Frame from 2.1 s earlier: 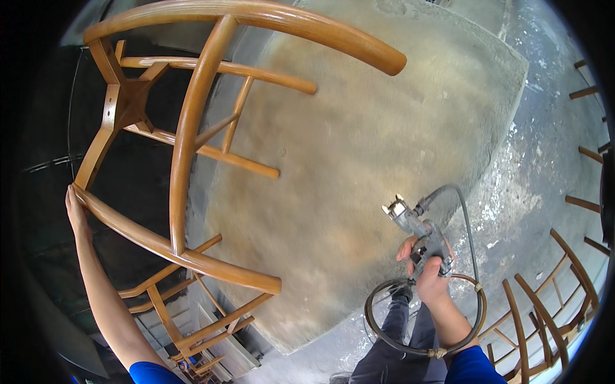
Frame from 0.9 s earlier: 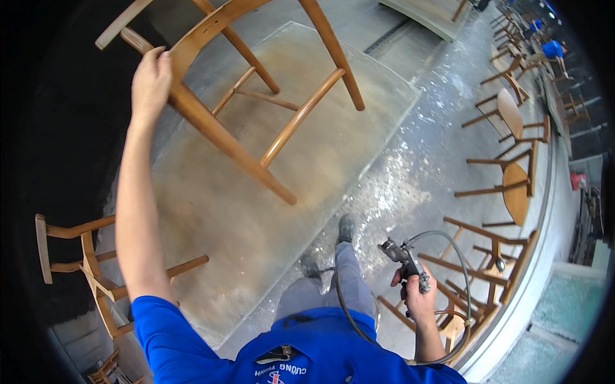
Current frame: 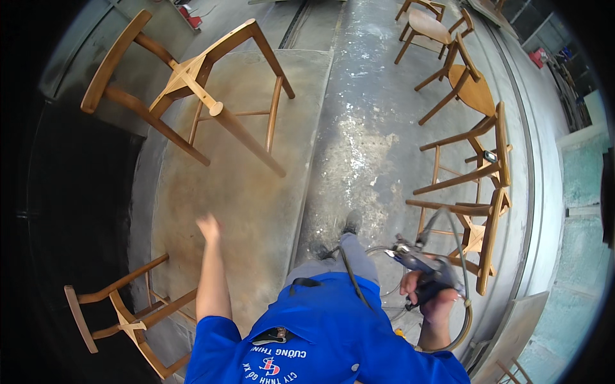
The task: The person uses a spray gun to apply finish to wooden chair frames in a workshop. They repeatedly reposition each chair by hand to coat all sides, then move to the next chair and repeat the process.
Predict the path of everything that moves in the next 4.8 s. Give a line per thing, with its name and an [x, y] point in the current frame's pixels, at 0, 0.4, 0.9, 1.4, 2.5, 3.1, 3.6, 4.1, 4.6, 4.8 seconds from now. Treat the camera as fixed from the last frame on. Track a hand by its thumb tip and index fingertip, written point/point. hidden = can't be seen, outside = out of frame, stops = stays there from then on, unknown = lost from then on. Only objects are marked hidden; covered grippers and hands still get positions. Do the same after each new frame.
metal spray gun: [423, 269] [419, 204] [398, 80] [392, 2] outside [354, 10] [351, 29] [318, 23] [263, 24] [194, 89]
dark air hose: [367, 302] [401, 280] [437, 183] [423, 119] [400, 105] [410, 114] [405, 111] [396, 124] [353, 149] [350, 208]
left hand: [210, 212]/[207, 216] [281, 296]/[283, 299] [365, 193]/[364, 181] [377, 121]/[375, 127] [332, 108]/[335, 124] [319, 121]/[322, 139] [314, 127]/[315, 147] [296, 140]/[301, 160] [256, 176]/[264, 193] [240, 211]/[248, 229]
right hand: [459, 298]/[420, 256] [422, 193]/[412, 213] [400, 64]/[402, 91] outside/[389, 14] outside [354, 5]/[355, 22] [353, 27]/[355, 40] [320, 26]/[316, 31] [273, 41]/[242, 12] [224, 104]/[164, 78]

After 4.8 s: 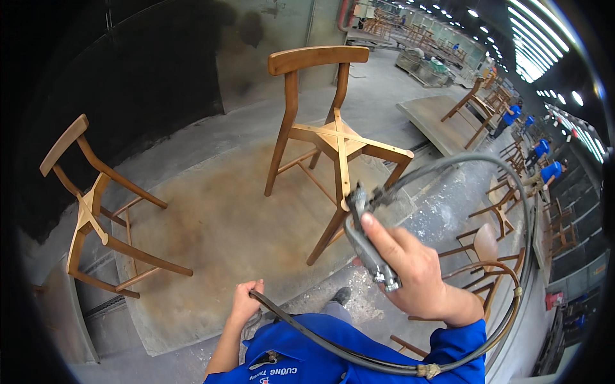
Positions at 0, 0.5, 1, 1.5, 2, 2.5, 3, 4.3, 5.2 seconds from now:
wooden chair frame: [101, 216] [101, 216] [101, 216] [101, 216] [101, 216] [101, 216] [104, 216] [137, 223] [137, 223]
metal spray gun: [369, 240] [262, 261] [310, 212] [349, 220] [303, 274] [194, 349] [181, 367] outside outside
dark air hose: [336, 350] [297, 357] [293, 367] [302, 359] [303, 335] [197, 383] outside outside outside
left hand: [263, 280]/[255, 297] [217, 302]/[216, 320] [224, 306]/[219, 323] [230, 316]/[229, 328] [249, 352]/[248, 338] [92, 286]/[85, 283] [89, 277]/[95, 276] [237, 362]/[232, 361] outside
right hand: [367, 263]/[367, 214] [263, 275]/[257, 243] [315, 236]/[309, 181] [342, 236]/[357, 192] [303, 282]/[293, 272] [197, 364]/[205, 362] [182, 378]/[188, 382] outside outside

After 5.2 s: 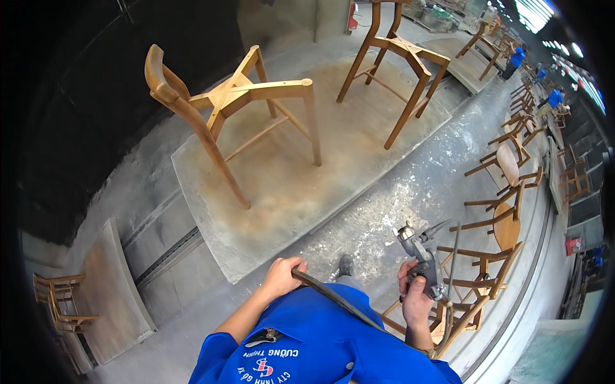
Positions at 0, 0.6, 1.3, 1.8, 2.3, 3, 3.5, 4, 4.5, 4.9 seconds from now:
wooden chair frame: [235, 106] [235, 106] [235, 106] [235, 106] [235, 106] [235, 106] [235, 106] [235, 106] [243, 94] [235, 100]
metal spray gun: [423, 261] [413, 248] [416, 201] [385, 213] [394, 211] [452, 191] [446, 167] [367, 94] [370, 137] [415, 139]
dark air hose: [351, 307] [352, 304] [374, 298] [386, 290] [388, 287] [397, 285] [386, 276] [326, 170] [314, 204] [356, 204]
left hand: [305, 264]/[299, 271] [299, 260]/[292, 270] [305, 258]/[298, 269] [315, 263]/[310, 272] [323, 262]/[318, 266] [333, 250]/[329, 254] [317, 253]/[315, 241] [133, 167]/[145, 162] [158, 74]/[184, 73] [137, 88]/[156, 87]
right hand: [412, 271]/[404, 268] [410, 260]/[399, 255] [419, 213]/[406, 215] [385, 218]/[383, 229] [397, 220]/[392, 230] [472, 212]/[439, 201] [475, 187]/[439, 182] [373, 96]/[370, 115] [370, 138]/[368, 150] [421, 142]/[407, 152]

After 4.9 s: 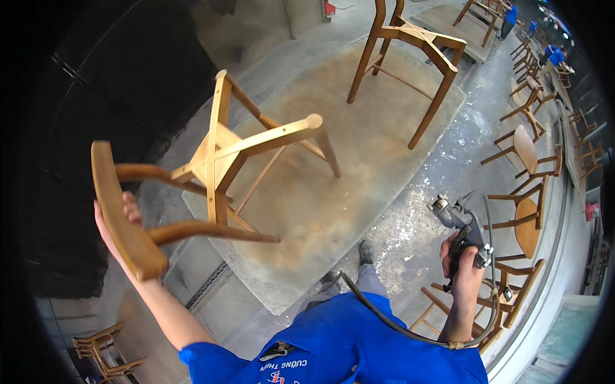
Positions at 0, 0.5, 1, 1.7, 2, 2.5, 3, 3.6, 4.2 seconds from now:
wooden chair frame: [221, 168] [205, 209] [201, 221] [197, 216] [199, 182] [204, 165] [241, 126] [239, 129] [219, 152]
metal spray gun: [463, 230] [414, 145] [381, 127] [418, 148] [403, 204] [420, 191] [446, 185] [462, 175] [423, 147]
dark air hose: [394, 324] [427, 271] [406, 248] [411, 249] [409, 286] [412, 284] [423, 282] [447, 267] [438, 224]
left hand: [99, 203]/[120, 189] [107, 313]/[118, 285] [116, 326]/[134, 321] [118, 313]/[128, 286] [104, 246]/[116, 230] [107, 209]/[118, 197] [221, 122]/[220, 121] [144, 109]/[132, 76] [109, 142]/[92, 132]
right hand: [473, 249]/[451, 238] [428, 161]/[406, 164] [387, 135]/[379, 147] [416, 149]/[412, 166] [409, 206]/[402, 219] [431, 197]/[413, 205] [459, 191]/[438, 199] [478, 185]/[451, 188] [441, 155]/[415, 158]

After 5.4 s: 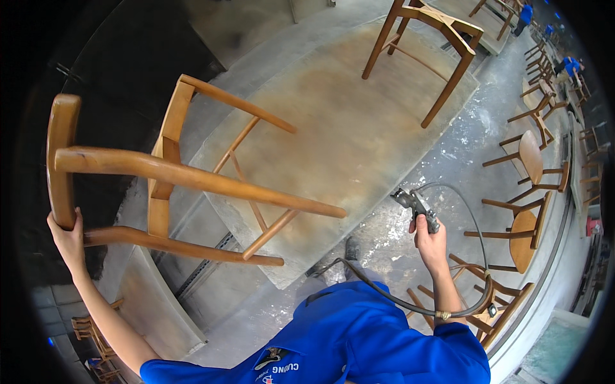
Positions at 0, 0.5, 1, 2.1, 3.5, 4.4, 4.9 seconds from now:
wooden chair frame: [175, 178] [175, 156] [167, 170] [194, 206] [191, 195] [193, 182] [200, 173]
metal spray gun: [418, 206] [465, 277] [486, 339] [535, 196] [530, 219] [488, 245] [522, 255]
dark air hose: [399, 301] [401, 346] outside [501, 309] [494, 311] [478, 314] [481, 326]
left hand: [72, 208]/[59, 206] [72, 189]/[65, 189] [79, 227]/[73, 229] [130, 313]/[115, 317] [112, 311]/[92, 302] [76, 260]/[59, 248] [85, 250]/[68, 237]
right hand: [417, 213]/[415, 228] [477, 288]/[457, 285] [506, 378]/[470, 330] [557, 197]/[529, 211] [541, 227]/[522, 231] [496, 248]/[485, 257] [547, 261]/[510, 260]

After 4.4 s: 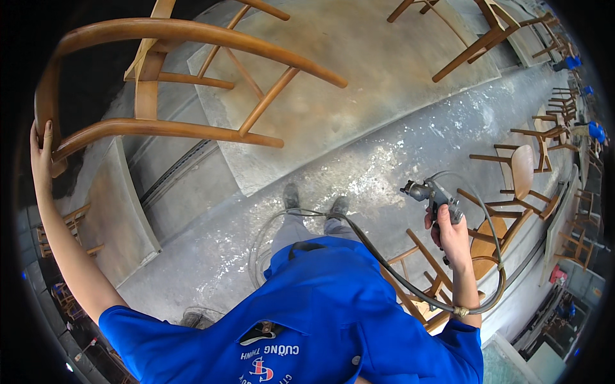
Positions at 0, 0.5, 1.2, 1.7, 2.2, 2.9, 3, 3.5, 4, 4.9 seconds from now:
wooden chair frame: [163, 77] [165, 63] [191, 22] [314, 5] stops
metal spray gun: [435, 199] [472, 212] [488, 214] [475, 227] [479, 226] [479, 202] [472, 218] [347, 284] outside hidden
dark air hose: [404, 282] [396, 291] [401, 298] [422, 316] [424, 307] [407, 292] [393, 303] [289, 328] [245, 363] outside
left hand: [48, 123]/[40, 119] [56, 103]/[50, 98] unknown
right hand: [443, 204]/[429, 215] [508, 233]/[455, 216] [504, 273]/[469, 213] [477, 260]/[462, 231] [465, 261]/[469, 227] [473, 214]/[463, 223] [464, 230]/[455, 234] [334, 291]/[344, 290] outside/[339, 369] unknown

